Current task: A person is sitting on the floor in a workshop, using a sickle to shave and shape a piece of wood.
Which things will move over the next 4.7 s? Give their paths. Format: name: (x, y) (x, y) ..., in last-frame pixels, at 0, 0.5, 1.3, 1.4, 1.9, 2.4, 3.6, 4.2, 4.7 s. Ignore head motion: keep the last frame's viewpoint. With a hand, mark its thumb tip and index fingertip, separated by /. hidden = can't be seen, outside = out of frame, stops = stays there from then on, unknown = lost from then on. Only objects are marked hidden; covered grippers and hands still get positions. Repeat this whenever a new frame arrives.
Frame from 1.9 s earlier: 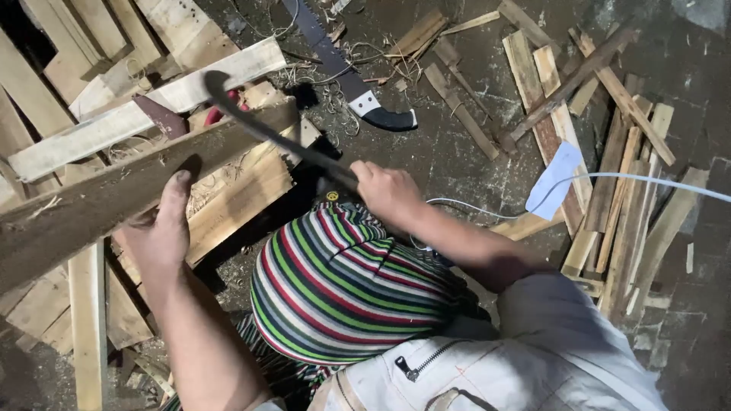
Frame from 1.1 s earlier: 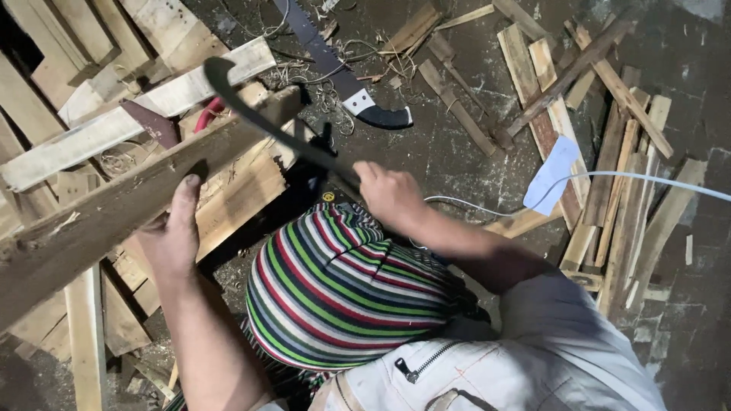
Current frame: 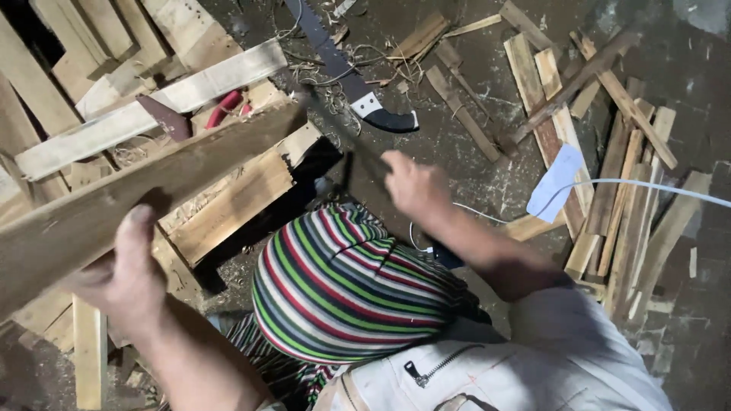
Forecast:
curved sickle with wooden handle: (368, 155) (344, 167) (390, 183) (395, 207) (267, 231) (249, 241) (235, 251) (223, 238) (247, 170)
long wooden plank: (137, 198) (139, 205) (76, 211) (53, 237) (74, 308) (66, 282) (24, 308) (2, 321) outside
left hand: (142, 213)/(104, 200) (191, 195)/(114, 195) outside outside outside outside outside outside outside/(17, 311)
right hand: (393, 168)/(390, 156) (369, 182)/(366, 175) (408, 220)/(378, 164) (421, 249)/(379, 262) (275, 258)/(255, 137) (255, 262)/(231, 169) (238, 278)/(191, 170) (232, 259)/(172, 214) (249, 190)/(215, 138)

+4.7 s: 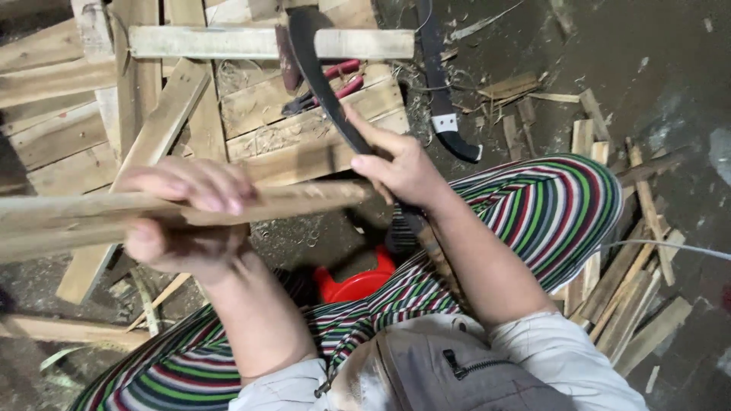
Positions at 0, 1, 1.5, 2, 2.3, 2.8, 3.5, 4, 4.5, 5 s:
curved sickle with wooden handle: (363, 148) (333, 202) (343, 184) (385, 155) (337, 224) (332, 212) (347, 217) (340, 223) stops
long wooden plank: (148, 213) (149, 213) (151, 225) (129, 281) (136, 255) (138, 249) (136, 236) (143, 224) (141, 228) (148, 272)
left hand: (146, 219)/(183, 194) (21, 255)/(48, 195) (59, 259)/(89, 216) (30, 397)/(26, 348) outside (130, 312)/outside outside/(8, 275) outside/(9, 232) (27, 289)/(12, 252) outside/(33, 318)
right hand: (358, 167)/(349, 110) (328, 222)/(309, 152) (335, 201)/(318, 144) (379, 175)/(374, 110) (335, 244)/(321, 146) (326, 233)/(307, 172) (350, 237)/(333, 163) (337, 251)/(321, 161) (335, 246)/(324, 180) (338, 239)/(318, 174)

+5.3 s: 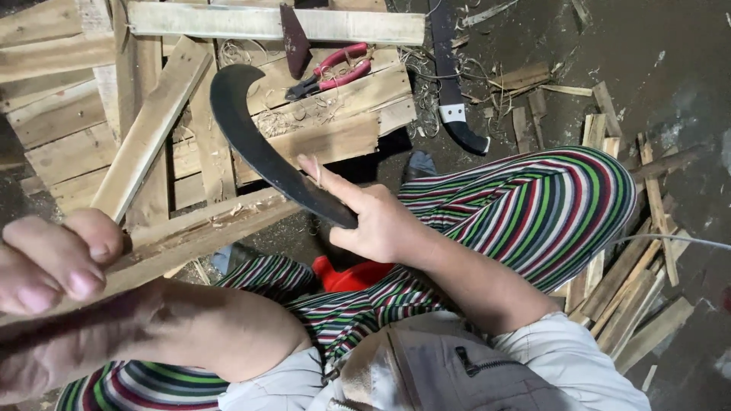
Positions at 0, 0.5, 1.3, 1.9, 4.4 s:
curved sickle with wooden handle: (339, 216) (345, 208) (347, 200) (343, 248) (342, 205)
long wooden plank: (137, 258) (152, 246) (133, 226) (133, 218) (114, 209)
left hand: outside/(24, 304) (73, 296)/(31, 282) outside/(25, 252) (6, 295)/(27, 207) (114, 170)/(64, 178)
right hand: (338, 234)/(308, 158) (338, 224)/(314, 153) (341, 215)/(325, 176) (349, 265)/(348, 163) (326, 226)/(308, 162)

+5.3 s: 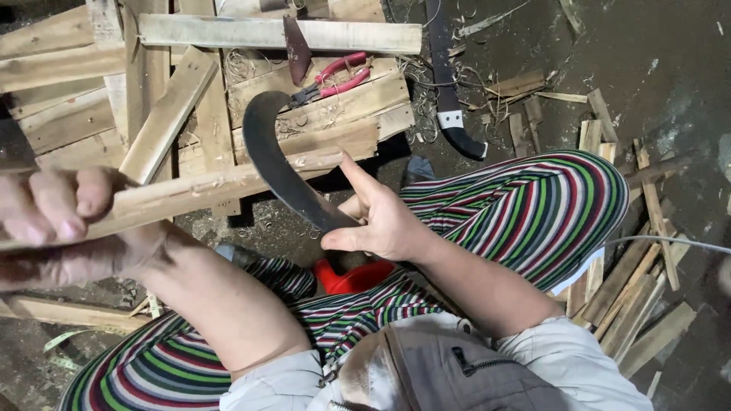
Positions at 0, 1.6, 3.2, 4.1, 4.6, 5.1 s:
curved sickle with wooden handle: (338, 223) (362, 198) (368, 194) (363, 295) stops
long wooden plank: (143, 203) (154, 249) (113, 261) (66, 201) (16, 234) (27, 240)
left hand: outside/(25, 247) (6, 339)/(0, 346) outside (35, 200)/(19, 185) (25, 210)/(14, 210) outside
right hand: (332, 247)/(341, 151) (361, 211)/(339, 162) (352, 197)/(383, 132) unknown

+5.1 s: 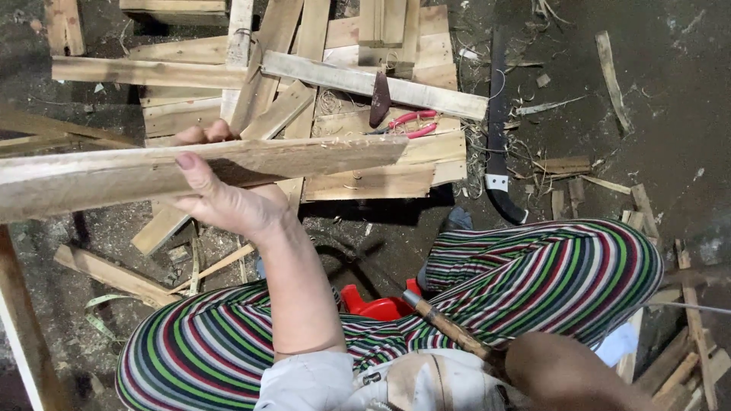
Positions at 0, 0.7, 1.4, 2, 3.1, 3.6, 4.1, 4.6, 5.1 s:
curved sickle with wooden handle: (397, 292) (389, 250) (397, 209) (395, 205) (403, 218) (439, 196) (454, 186) (447, 192) (403, 219)
long wooden plank: (177, 171) (224, 177) (239, 214) (248, 213) (222, 219) (233, 220) (239, 218) (246, 222) (259, 224)
left hand: (164, 160)/(155, 146) (153, 180)/(121, 173) (205, 224)/(212, 198) (225, 218)/(236, 195) (69, 303)/(116, 229) (82, 312)/(110, 261) (93, 313)/(109, 276) (127, 305)/(128, 264) (130, 314)/(166, 258)
right hand: (580, 376)/(613, 390) (400, 262)/(392, 227) (387, 219)/(401, 139) (384, 218)/(377, 164) (396, 232)/(385, 194) (437, 184)/(412, 211) (453, 175)/(436, 192) (449, 181)/(430, 204) (403, 214)/(389, 237)

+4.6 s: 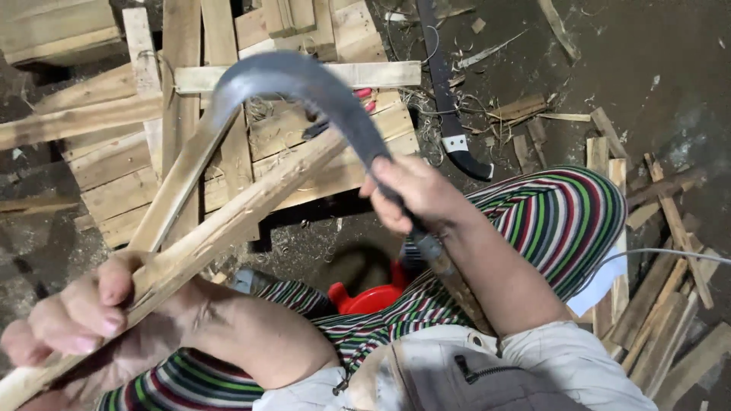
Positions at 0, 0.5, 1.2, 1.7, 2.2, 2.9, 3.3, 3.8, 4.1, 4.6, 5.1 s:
curved sickle with wooden handle: (384, 174) (343, 214) (360, 176) (334, 211) (370, 164) (414, 138) (377, 177) (384, 169) (359, 178) (413, 133) (346, 181)
long wooden plank: (171, 265) (182, 266) (186, 264) (180, 263) (195, 247) (231, 181) (235, 200) (231, 211) (241, 205) (236, 189) (233, 204)
left hand: (54, 395)/(30, 360) (54, 408)/(65, 345) (61, 402)/(93, 323) (125, 344)/(112, 297) (147, 294)/(134, 262) (268, 180)/(225, 153) (304, 180)/(278, 155) (313, 179)/(296, 152) (311, 170)/(297, 146) (297, 163)/(289, 145) (320, 165)/(309, 178)
right hand: (380, 164)/(368, 192) (337, 213)/(332, 238) (362, 170)/(350, 200) (325, 207)/(322, 239) (368, 147)/(339, 168) (415, 116)/(399, 156) (378, 160)/(371, 181) (383, 147)/(373, 179) (361, 164)/(352, 189) (418, 108)/(401, 134) (358, 177)/(343, 202)

